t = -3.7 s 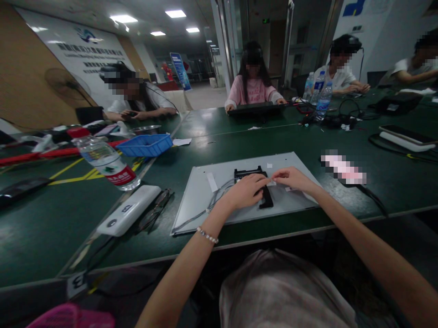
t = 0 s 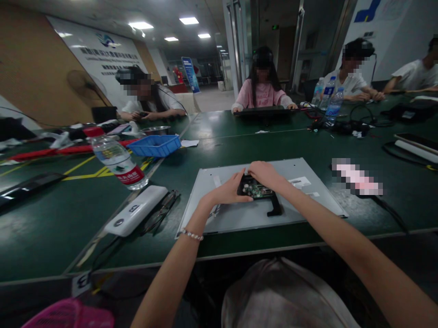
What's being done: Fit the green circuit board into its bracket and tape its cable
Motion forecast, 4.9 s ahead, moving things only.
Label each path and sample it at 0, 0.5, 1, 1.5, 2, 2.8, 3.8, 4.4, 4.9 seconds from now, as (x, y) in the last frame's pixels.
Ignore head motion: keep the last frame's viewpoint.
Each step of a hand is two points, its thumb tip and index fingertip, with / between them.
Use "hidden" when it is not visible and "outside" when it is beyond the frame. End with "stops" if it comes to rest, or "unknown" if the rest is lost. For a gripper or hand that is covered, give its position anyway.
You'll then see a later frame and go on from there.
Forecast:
short white tape strip: (295, 182) (295, 182) (295, 182) (292, 181) (286, 185) (280, 185) (279, 190) stops
long white tape strip: (216, 180) (216, 180) (216, 180) (216, 180) (216, 180) (216, 180) (216, 180) (222, 185) (231, 194)
left hand: (253, 201)/(246, 169) (251, 202)/(245, 168) (257, 202)/(252, 168) (269, 196)/(279, 188) (267, 196)/(277, 182) (267, 198)/(280, 181) (261, 190)/(269, 178) (217, 178)/(223, 177) (224, 184)/(227, 182)
right hand: (251, 171)/(252, 175) (252, 177)/(247, 178) (298, 178)/(294, 174) (299, 186)/(293, 183) (289, 186)/(285, 186) (282, 187)/(280, 185) (290, 193)/(283, 192) (291, 201)/(283, 200) (267, 208)/(257, 205)

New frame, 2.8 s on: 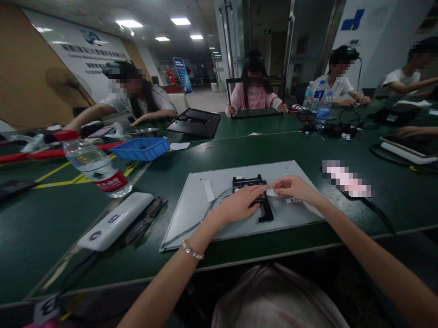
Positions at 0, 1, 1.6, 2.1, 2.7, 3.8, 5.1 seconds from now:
short white tape strip: (272, 192) (271, 197) (271, 199) (271, 199) (271, 199) (271, 199) (282, 189)
long white tape strip: (208, 190) (208, 190) (213, 192) (222, 202) (220, 202) (220, 202) (209, 196)
left hand: (259, 205)/(273, 187) (253, 197)/(261, 184) (208, 185)/(215, 183) (214, 191)/(218, 189) (217, 207)/(223, 199) (221, 206)/(222, 198) (202, 188)/(207, 187)
right hand: (275, 193)/(273, 191) (283, 199)/(276, 198) (283, 207)/(276, 206) (259, 216)/(249, 213) (226, 231)/(219, 216) (233, 232)/(224, 225) (285, 187)/(284, 186)

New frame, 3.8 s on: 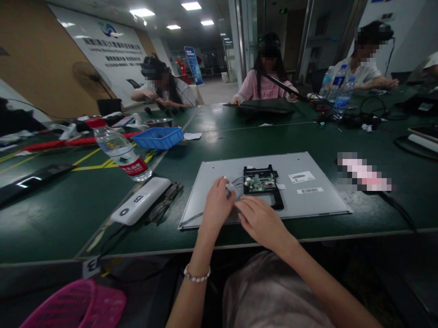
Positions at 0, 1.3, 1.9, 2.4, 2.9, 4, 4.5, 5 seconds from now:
short white tape strip: (281, 187) (292, 178) stops
small white tape square: hidden hidden hidden hidden (254, 160) (250, 163) (262, 162) (274, 161)
long white tape strip: (230, 187) (219, 182) (217, 179) stops
left hand: (231, 191)/(232, 183) (213, 174)/(217, 174) (250, 165)/(250, 167) (255, 160)/(253, 163) (249, 188)/(247, 156) (248, 194)/(246, 159) stops
right hand: (242, 214)/(234, 208) (295, 176)/(293, 175) (295, 173)/(292, 173) (296, 173)/(292, 173) (290, 181)/(287, 177) (254, 163)/(254, 164) (272, 155)/(271, 159) (279, 165)/(278, 167)

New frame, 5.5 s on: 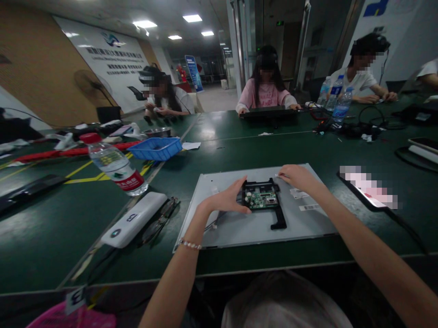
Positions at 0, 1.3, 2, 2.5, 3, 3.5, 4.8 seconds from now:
short white tape strip: (296, 193) (296, 193) (296, 193) (296, 193) (296, 193) (296, 193) (284, 202)
small white tape square: (276, 176) (249, 180) (250, 182) hidden hidden hidden hidden
left hand: (250, 213)/(247, 176) (251, 214)/(251, 180) (252, 215)/(253, 180) (252, 215)/(251, 180) (252, 214)/(251, 178) (258, 211)/(252, 173) (274, 209)/(285, 199)
right hand: (280, 176)/(280, 177) (254, 180)/(254, 183) (253, 182)/(251, 183) (254, 182)/(251, 184) (254, 182)/(250, 179) (299, 181)/(296, 177) (285, 200)/(282, 199)

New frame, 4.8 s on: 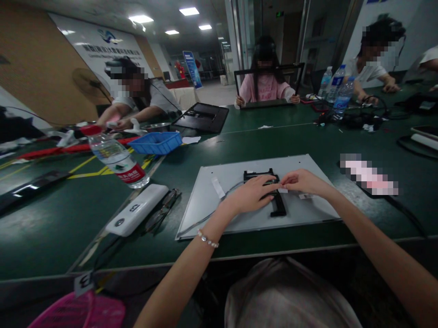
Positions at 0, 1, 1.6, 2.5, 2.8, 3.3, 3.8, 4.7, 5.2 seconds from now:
long white tape strip: (218, 188) (218, 188) (219, 192) (230, 199) stops
left hand: (272, 197)/(283, 187) (268, 189)/(275, 176) (225, 180)/(224, 173) (222, 189)/(230, 183) (224, 196)/(230, 187) (227, 204)/(228, 196) (233, 202)/(228, 191) (225, 196)/(225, 185) (221, 188)/(226, 185)
right hand: (283, 189)/(281, 188) (287, 182)/(284, 184) (286, 184)/(283, 185) (270, 199)/(259, 191) (241, 222)/(230, 210) (232, 236)/(230, 213) (238, 230)/(232, 215) (244, 228)/(237, 226) (244, 228)/(237, 228)

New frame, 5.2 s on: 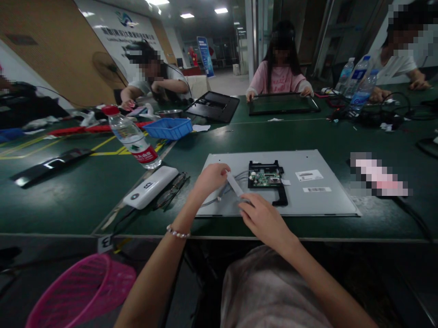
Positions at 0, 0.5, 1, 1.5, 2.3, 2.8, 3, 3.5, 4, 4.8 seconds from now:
short white tape strip: (286, 182) (286, 182) (285, 181) (285, 180) (287, 179) (298, 175) stops
long white tape strip: (235, 185) (227, 177) (220, 170) (220, 170) hidden hidden hidden hidden hidden hidden
right hand: (244, 212)/(238, 211) (245, 211)/(238, 210) (277, 190)/(269, 185) (290, 180)/(285, 182) (288, 178)/(287, 178) (298, 168)/(294, 165) (283, 161)/(279, 158) (258, 162)/(256, 159) (278, 152)/(276, 155) unknown

